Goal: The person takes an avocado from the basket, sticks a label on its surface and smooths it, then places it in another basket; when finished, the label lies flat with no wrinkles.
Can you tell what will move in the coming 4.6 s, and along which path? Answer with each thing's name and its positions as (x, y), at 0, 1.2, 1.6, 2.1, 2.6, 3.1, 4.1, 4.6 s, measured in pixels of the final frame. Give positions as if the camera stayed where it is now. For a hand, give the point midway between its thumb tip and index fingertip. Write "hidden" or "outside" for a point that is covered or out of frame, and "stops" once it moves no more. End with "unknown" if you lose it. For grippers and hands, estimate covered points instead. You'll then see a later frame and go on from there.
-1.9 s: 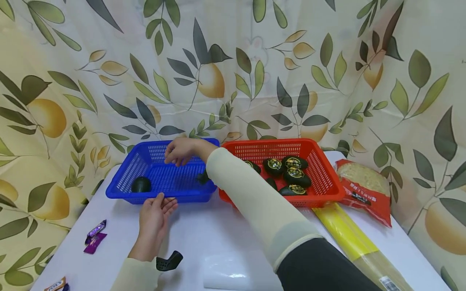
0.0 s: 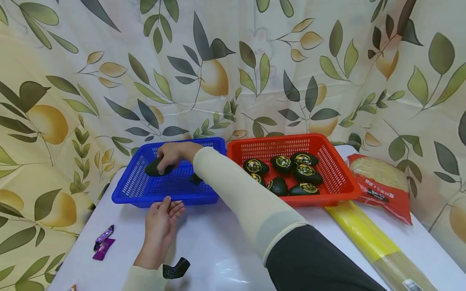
dark green avocado: (158, 168) (238, 206) (266, 231) (271, 234) stops
round black and gold label: (306, 286) (306, 286) (306, 286) (306, 286) (306, 286) (306, 286) (306, 290) (301, 273)
glossy white backing sheet: (237, 272) (237, 272) (237, 272) (237, 272) (274, 289) (272, 285) (269, 281) (268, 278)
left hand: (177, 198) (175, 198) (175, 197) (181, 198) (281, 272) (299, 279) (303, 284) (301, 284)
right hand: (168, 168) (245, 206) (272, 231) (278, 232) (279, 232) (296, 247) (318, 289) (311, 269)

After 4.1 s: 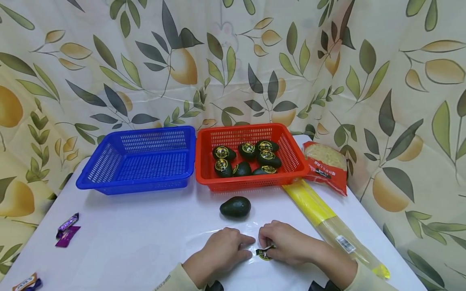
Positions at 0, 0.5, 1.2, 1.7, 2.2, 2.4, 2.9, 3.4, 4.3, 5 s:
round black and gold label: (265, 253) (261, 239) (247, 221) (239, 203) stops
left hand: (262, 248) (261, 248) (249, 223) (241, 204) (239, 207) (239, 205) (238, 202) (246, 203) (243, 206) (241, 206)
right hand: (274, 250) (268, 234) (255, 216) (252, 198) (249, 199) (250, 200) (252, 199) (246, 202) (244, 204) (244, 206)

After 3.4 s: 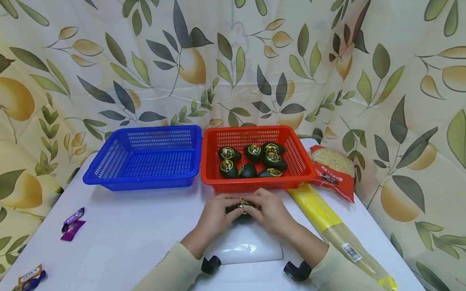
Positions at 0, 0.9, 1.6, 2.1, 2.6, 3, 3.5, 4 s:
dark green avocado: (242, 211) (241, 211) (242, 212) (242, 213) (251, 179) (245, 142) (245, 155) (243, 162)
round black and gold label: (242, 205) (241, 207) (244, 208) (245, 210) (257, 176) (249, 139) (246, 153) (243, 161)
left hand: (251, 205) (247, 208) (246, 208) (233, 188) (229, 181) stops
right hand: (251, 204) (248, 207) (248, 208) (250, 209) (260, 177) (255, 140) (253, 152) (249, 158)

